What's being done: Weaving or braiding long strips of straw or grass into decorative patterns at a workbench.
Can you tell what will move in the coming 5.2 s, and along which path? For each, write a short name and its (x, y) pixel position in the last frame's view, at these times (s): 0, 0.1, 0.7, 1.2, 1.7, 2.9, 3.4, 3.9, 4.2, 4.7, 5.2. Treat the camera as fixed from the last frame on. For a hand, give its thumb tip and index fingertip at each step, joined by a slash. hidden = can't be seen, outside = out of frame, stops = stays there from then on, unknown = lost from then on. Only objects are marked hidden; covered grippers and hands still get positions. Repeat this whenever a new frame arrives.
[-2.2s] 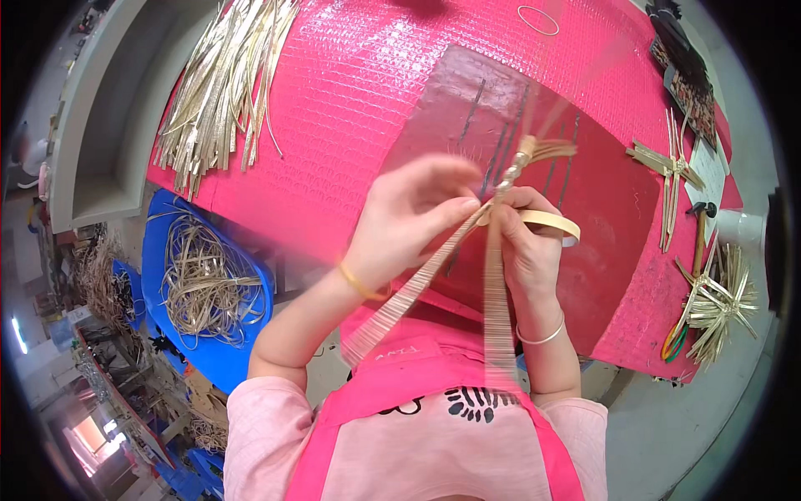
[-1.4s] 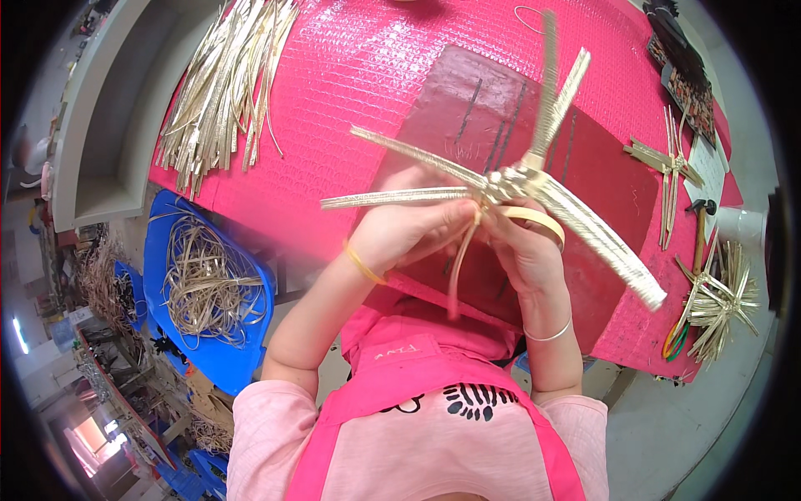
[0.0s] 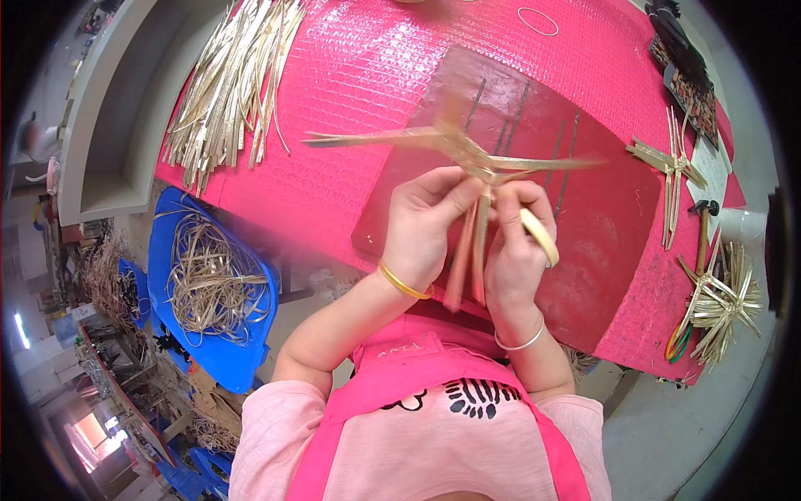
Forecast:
braided gold strip piece: (473, 158) (453, 133) (473, 157) (472, 164) (486, 196) (479, 172) (474, 159) (474, 173) (475, 175) (509, 206) (475, 176)
roll of yellow tape: (539, 237) (539, 239) (533, 256) (536, 144) (540, 154) (549, 239) (545, 248) (534, 215) (534, 222) hidden hidden
left hand: (474, 185)/(478, 176) (456, 164)/(469, 170) (484, 241)/(486, 234) (456, 194)/(446, 189) (473, 201)/(483, 207) (489, 227)/(485, 194) (470, 201)/(469, 185) (458, 199)/(475, 202) (454, 200)/(473, 203) (476, 217)/(480, 200) (461, 213)/(485, 207)
right hand: (498, 194)/(494, 200) (554, 189)/(546, 188) (493, 248)/(497, 187) (469, 162)/(484, 149) (464, 178)/(475, 159) (516, 193)/(503, 170) (490, 216)/(495, 213) (474, 193)/(477, 197) (468, 199)/(480, 200) (504, 210)/(498, 199) (484, 217)/(490, 206)

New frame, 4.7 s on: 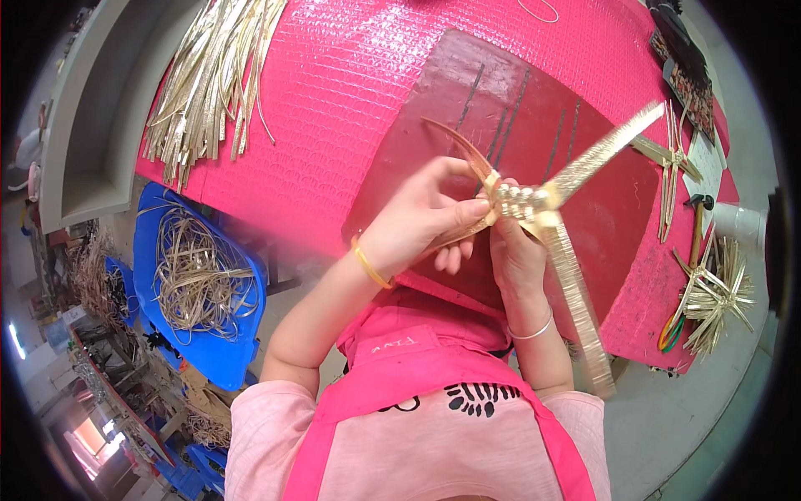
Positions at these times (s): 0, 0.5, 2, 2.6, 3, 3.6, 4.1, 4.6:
braided gold strip piece: (516, 200) (482, 170) (555, 161) (564, 167) (674, 156) stops
taped gold strip bundle: hidden hidden hidden hidden hidden (406, 97) (429, 121) (450, 128)
taped gold strip bundle: hidden hidden hidden hidden hidden (414, 108) (445, 124) (488, 144)
left hand: (477, 210)/(479, 191) (466, 209)/(489, 202) (525, 321)/(533, 302) (550, 199)/(548, 209) (304, 32)/(289, 28) (411, 124)/(413, 125) (424, 124)/(411, 120) (423, 99)/(421, 93)
right hand: (506, 203)/(499, 190) (487, 211)/(492, 199) (549, 168)/(538, 178) (562, 181)/(559, 167) (712, 165)/(719, 155) (423, 96)/(419, 100) (461, 105)/(453, 109) (503, 116)/(482, 121)

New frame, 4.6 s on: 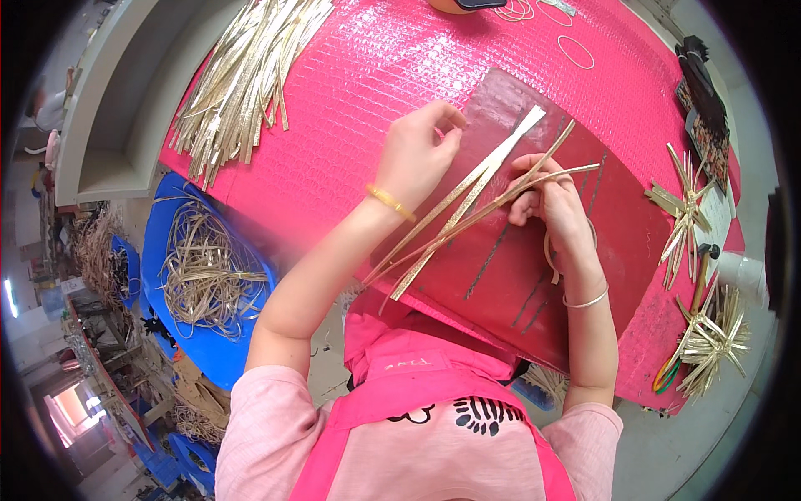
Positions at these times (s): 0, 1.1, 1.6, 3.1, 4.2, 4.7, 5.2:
taped gold strip bundle: (487, 169) (392, 121) (472, 175) (523, 183) (528, 137) (534, 175) (536, 204)
taped gold strip bundle: (519, 187) (513, 216) (500, 171) (540, 176) (541, 143) (544, 176) (555, 196)
left hand: (465, 137)/(463, 130) (392, 117)/(400, 105) (472, 170)/(470, 155) (512, 209)/(515, 195) (524, 143)/(517, 157) (530, 205)/(522, 203) (532, 215)/(523, 221)
right hand: (536, 162)/(515, 164) (513, 218)/(525, 214) (502, 180)/(506, 168) (543, 189)/(524, 167) (534, 163)/(531, 152) (528, 187)/(530, 164) (557, 171)/(537, 184)

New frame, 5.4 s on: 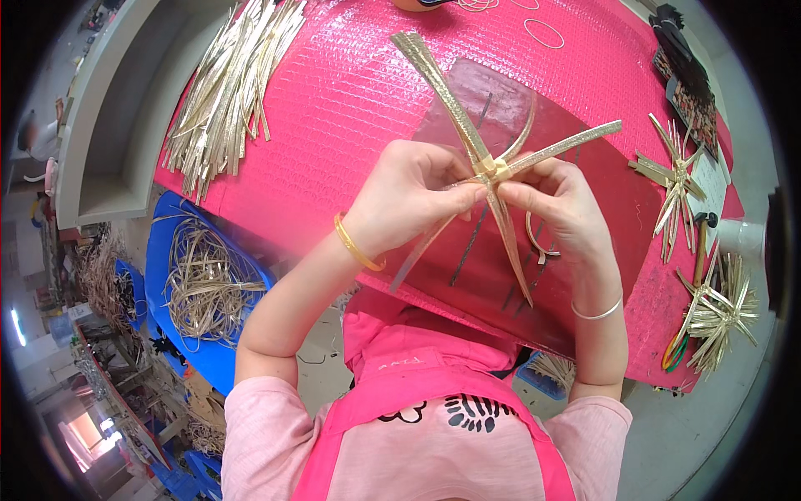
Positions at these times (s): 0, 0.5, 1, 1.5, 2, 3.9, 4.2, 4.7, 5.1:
taped gold strip bundle: (486, 169) (471, 164) (473, 163) (458, 153) (469, 151) (465, 145) (480, 133) (465, 154) (470, 168)
taped gold strip bundle: (502, 172) (488, 165) (492, 167) (477, 154) (483, 150) (478, 144) (493, 130) (480, 152) (486, 169)
left hand: (486, 191)/(478, 196) (464, 174)/(466, 172) (444, 166)/(450, 146) (453, 177)/(451, 181) (467, 167)/(459, 164) (460, 167)/(458, 173) (494, 183)/(488, 177) (474, 174)/(473, 169) (452, 175)/(450, 167)
right hand: (510, 175)/(497, 166) (484, 179)/(480, 156) (490, 189)/(474, 181) (478, 183)/(481, 165) (488, 170)/(481, 168) (484, 185)/(485, 168) (499, 164)/(491, 150) (487, 173)/(482, 169) (476, 181)/(476, 189)

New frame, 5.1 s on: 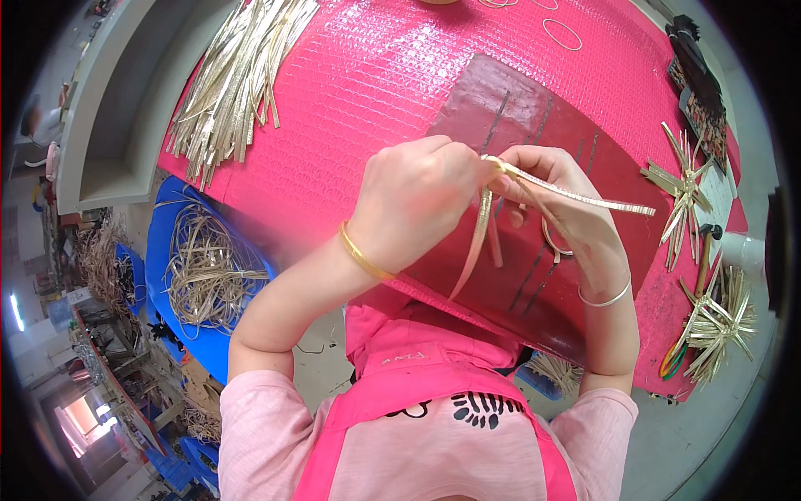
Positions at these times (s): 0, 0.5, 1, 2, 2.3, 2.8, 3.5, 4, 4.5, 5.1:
roll of yellow tape: (564, 225) (564, 225) (564, 225) (564, 225) (564, 225) (564, 225) (589, 197) (584, 224) (581, 255) (564, 243)
taped gold strip bundle: (488, 165) (459, 154) (470, 139) (484, 138) (485, 146) (496, 140) (509, 193) (529, 215) (494, 148) (499, 163)
taped gold strip bundle: (504, 168) (475, 155) (482, 136) (500, 136) (499, 144) (508, 135) (523, 187) (542, 210) (501, 142) (508, 158)
left hand: (470, 172)/(468, 163) (457, 172)/(467, 158) (444, 172)/(445, 161) (477, 148)/(477, 144) (481, 171)/(479, 185) (481, 177)/(484, 181) (490, 227)/(493, 234) (504, 252)/(514, 248) (492, 189)/(498, 188) (487, 196)/(500, 187)
right hand: (495, 179)/(493, 187) (482, 175)/(479, 161) (489, 170)/(477, 171) (500, 161)/(494, 154) (499, 173)/(492, 167) (513, 145)/(503, 155) (588, 198)/(593, 187) (550, 219)/(569, 208) (527, 232)/(526, 239) (499, 206)/(502, 209)

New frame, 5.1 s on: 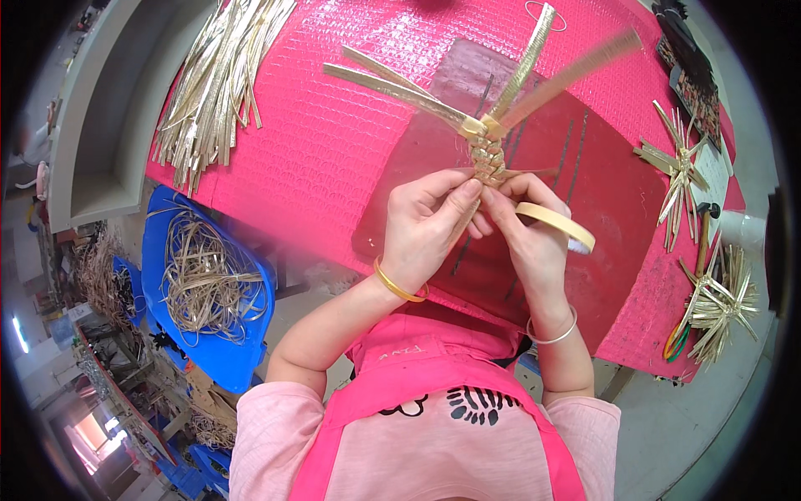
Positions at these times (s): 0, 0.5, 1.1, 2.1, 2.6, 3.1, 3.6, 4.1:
roll of yellow tape: (557, 228) (554, 244) (538, 242) (548, 241) (594, 272) (581, 218) (538, 151) (542, 216)
taped gold strip bundle: (484, 149) (537, 187) (525, 180) (472, 186) (446, 123) (446, 124) (478, 176) (488, 172)
taped gold strip bundle: (493, 143) (551, 183) (539, 183) (481, 187) (454, 117) (455, 116) (485, 177) (502, 172)
left hand: (473, 184)/(486, 173) (485, 224)/(484, 181) (466, 191)/(485, 179) (475, 201)/(475, 185) (453, 135)/(453, 106) (445, 174)/(432, 187) (457, 181)/(472, 188) (459, 193)/(473, 194)
right hand: (487, 194)/(491, 196) (506, 202)/(509, 199) (516, 214)/(505, 201) (485, 204)/(495, 206) (617, 242)/(590, 173) (520, 176)/(522, 194) (461, 162)/(477, 158) (482, 208)/(488, 223)

